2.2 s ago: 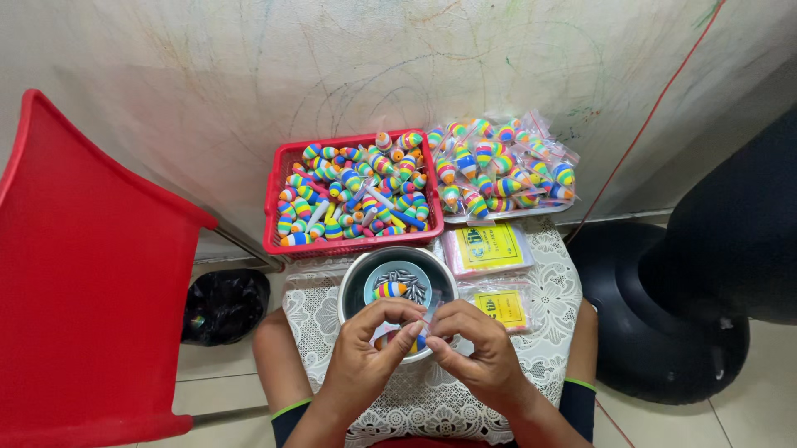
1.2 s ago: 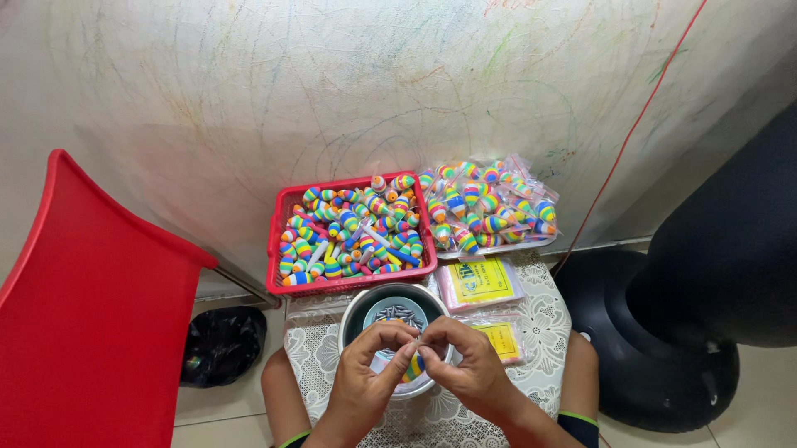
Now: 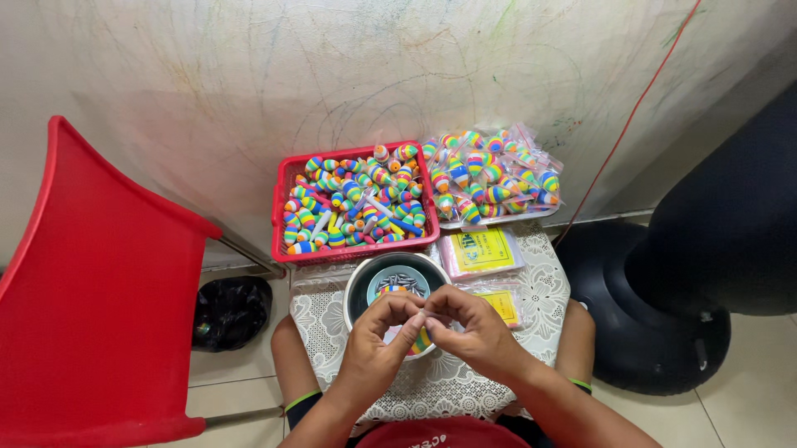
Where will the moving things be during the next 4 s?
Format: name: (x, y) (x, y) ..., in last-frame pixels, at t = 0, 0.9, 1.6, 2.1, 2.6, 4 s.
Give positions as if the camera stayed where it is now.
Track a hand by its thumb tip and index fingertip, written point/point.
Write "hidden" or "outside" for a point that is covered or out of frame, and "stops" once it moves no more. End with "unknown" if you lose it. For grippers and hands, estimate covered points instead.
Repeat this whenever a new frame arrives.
left hand: (420, 318)/(419, 321) (417, 314)/(415, 320) (415, 317)/(414, 325) (402, 307)/(403, 316) (423, 320)/(419, 324) (421, 323)/(417, 329)

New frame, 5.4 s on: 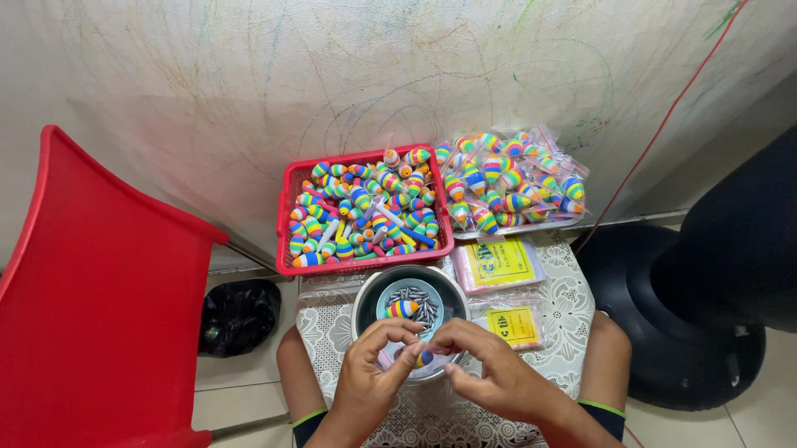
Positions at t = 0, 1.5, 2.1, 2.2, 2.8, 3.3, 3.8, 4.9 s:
rainbow-striped float in a small zip bag: (418, 357) (435, 355) (540, 169) (533, 171) (525, 173) (514, 181) (510, 176) (509, 183)
left hand: (419, 346)/(417, 350) (437, 363)/(431, 342) (407, 357)/(403, 331) (407, 358)/(404, 332) (403, 357)/(402, 333) (403, 357)/(403, 334) (409, 357)/(409, 336) (414, 361)/(414, 342)
right hand: (445, 367)/(427, 355) (446, 359)/(438, 354) (554, 169)/(550, 164) (544, 168)/(543, 167) (538, 166)/(546, 169) (533, 174)/(539, 177) (530, 168)/(531, 165) (532, 179)/(534, 177)

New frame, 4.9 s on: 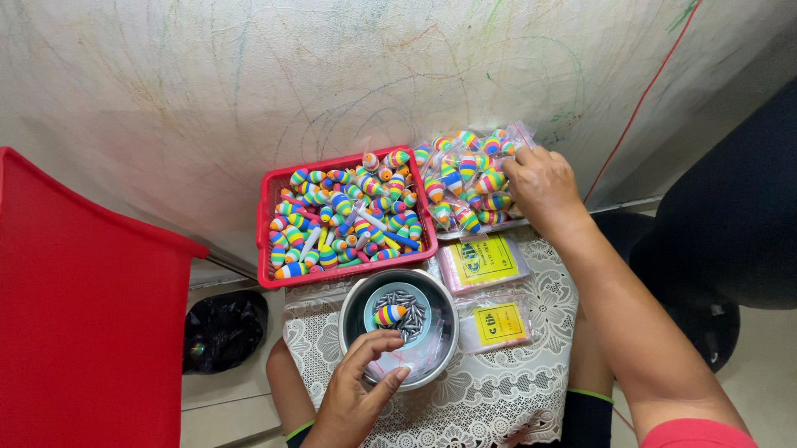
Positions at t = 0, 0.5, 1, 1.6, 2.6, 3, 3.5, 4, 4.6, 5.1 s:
left hand: (404, 367)/(403, 348) (406, 369)/(407, 349) (405, 370)/(406, 350) (412, 371)/(412, 352) (410, 365)/(411, 345) (268, 279)/(256, 269) (291, 254)/(288, 254) (275, 259)/(280, 257) (259, 266)/(269, 260) (254, 257)/(274, 249)
right hand: (512, 176)/(513, 174) (491, 202)/(488, 182) (538, 177)/(541, 147) (583, 140)/(564, 128) (550, 132)/(530, 132) (563, 134)/(532, 135) (587, 147)/(562, 147) (553, 175)/(546, 158) (544, 174)/(535, 161) (559, 160)/(550, 149)

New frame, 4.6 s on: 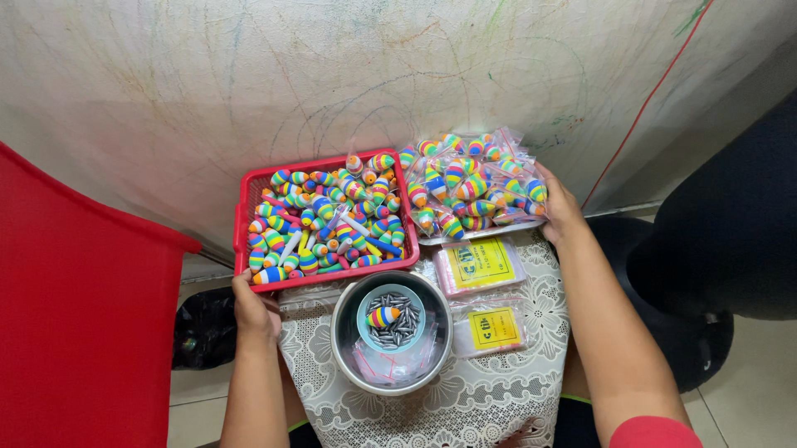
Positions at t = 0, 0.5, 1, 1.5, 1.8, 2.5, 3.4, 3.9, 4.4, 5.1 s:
left hand: (250, 263)/(261, 257) (244, 255)/(265, 246) (217, 263)/(262, 247) (228, 254)/(266, 244) (221, 257)/(265, 244) (217, 274)/(262, 252) (236, 276)/(261, 253) (240, 277)/(258, 256) (314, 288)/(257, 271) (309, 284)/(250, 273)
right hand: (541, 177)/(533, 164) (556, 164)/(548, 152) (559, 164)/(550, 155) (546, 170)/(535, 161) (552, 168)/(541, 160) (572, 183)/(542, 178) (548, 204)/(545, 194) (556, 196)/(544, 193) (605, 197)/(604, 182) (507, 231)/(492, 223)

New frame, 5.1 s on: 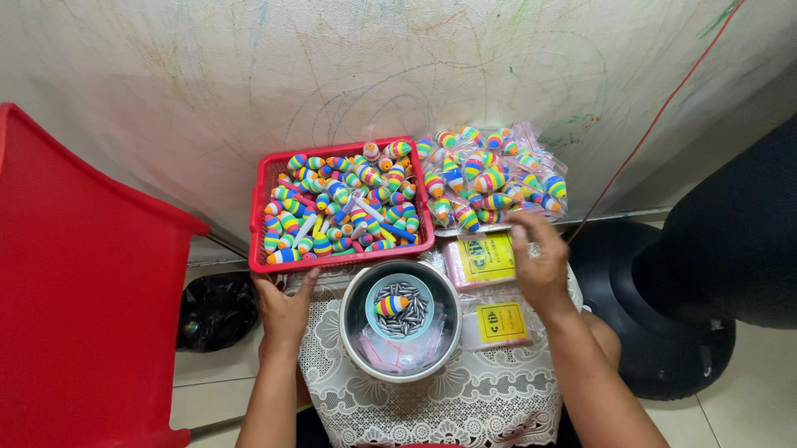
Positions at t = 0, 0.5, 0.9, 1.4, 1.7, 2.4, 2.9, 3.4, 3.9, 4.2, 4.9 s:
empty clear zip bag: hidden hidden hidden hidden hidden hidden (373, 339) (377, 344) (385, 347) (406, 358) (375, 298)
left hand: (317, 272)/(259, 258) (287, 255)/(268, 244) (291, 257)/(268, 246) (280, 257)/(262, 243) (274, 306)/(239, 277) (411, 355)/(405, 338) (426, 388)/(404, 380) (421, 404)/(406, 379) (409, 397)/(401, 373) (397, 363)/(398, 352) (363, 282)/(350, 270)
right hand: (520, 227)/(505, 218) (438, 254)/(425, 233) (438, 253)/(426, 234) (442, 258)/(437, 236) (445, 261)/(439, 246) (393, 286)/(403, 282) (415, 299)/(433, 298) (403, 389)/(425, 369) (407, 390)/(406, 374) (414, 374)/(419, 363) (468, 282)/(453, 285)

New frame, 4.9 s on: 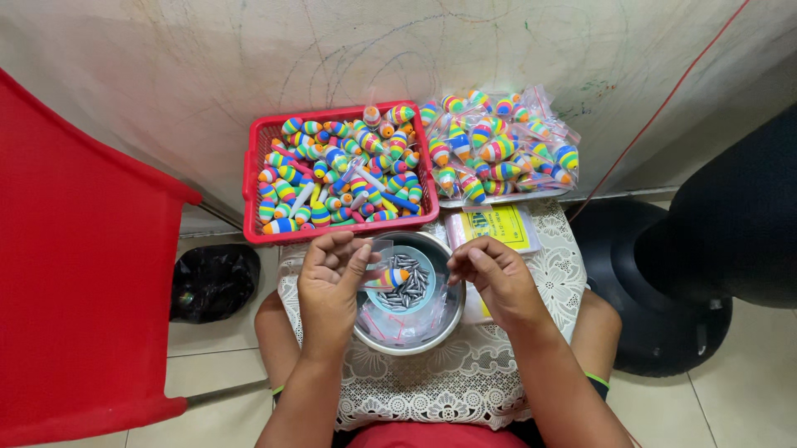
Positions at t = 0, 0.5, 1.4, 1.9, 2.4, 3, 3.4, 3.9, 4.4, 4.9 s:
empty clear zip bag: (377, 265) (406, 283) (410, 298) (419, 313) (406, 287) (410, 291) (415, 300) (416, 311) (411, 292) (410, 307)
left hand: (365, 248)/(351, 236) (387, 284)/(369, 264) (378, 310)/(357, 282) (443, 353)/(423, 293) (416, 298)/(401, 261) (403, 319)/(376, 256) (388, 306)/(391, 294) (386, 306)/(399, 302) (403, 307)/(376, 270) (417, 297)/(417, 272)
right hand: (474, 251)/(458, 254) (420, 285)/(419, 278) (440, 293)/(436, 290) (415, 311)/(446, 334) (443, 298)/(448, 270) (441, 304)/(436, 295) (438, 305)/(435, 302) (442, 305)/(433, 299) (443, 283)/(435, 277) (419, 306)/(402, 297)

